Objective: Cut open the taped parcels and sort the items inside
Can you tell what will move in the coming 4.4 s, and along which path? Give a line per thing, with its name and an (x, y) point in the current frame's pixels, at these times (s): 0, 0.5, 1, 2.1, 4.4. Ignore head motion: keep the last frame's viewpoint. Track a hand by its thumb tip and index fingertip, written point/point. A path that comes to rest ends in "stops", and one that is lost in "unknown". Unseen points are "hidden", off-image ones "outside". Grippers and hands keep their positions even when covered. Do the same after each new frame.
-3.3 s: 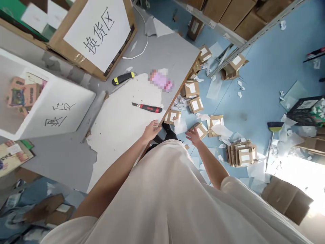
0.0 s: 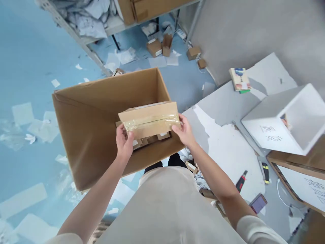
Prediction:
long taped cardboard parcel: (150, 120) (224, 111) (218, 108) hidden (213, 121)
taped cardboard parcel with white labels: (164, 135) (164, 135) (164, 135) (160, 129) (221, 139)
left hand: (133, 130)/(128, 123) (205, 127)/(197, 121) (204, 128)/(196, 123) unknown
right hand: (173, 125)/(175, 113) (226, 110)/(224, 105) (223, 112)/(234, 102) (156, 129)/(157, 122) (222, 127)/(233, 113)

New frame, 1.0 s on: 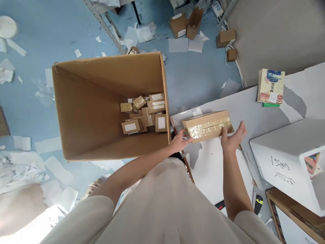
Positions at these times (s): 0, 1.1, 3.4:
long taped cardboard parcel: (207, 126) hidden (194, 141)
taped cardboard parcel with white labels: (161, 123) (158, 122) (197, 165)
right hand: (223, 128)/(242, 120) (155, 120)/(158, 114) (202, 152)/(221, 141)

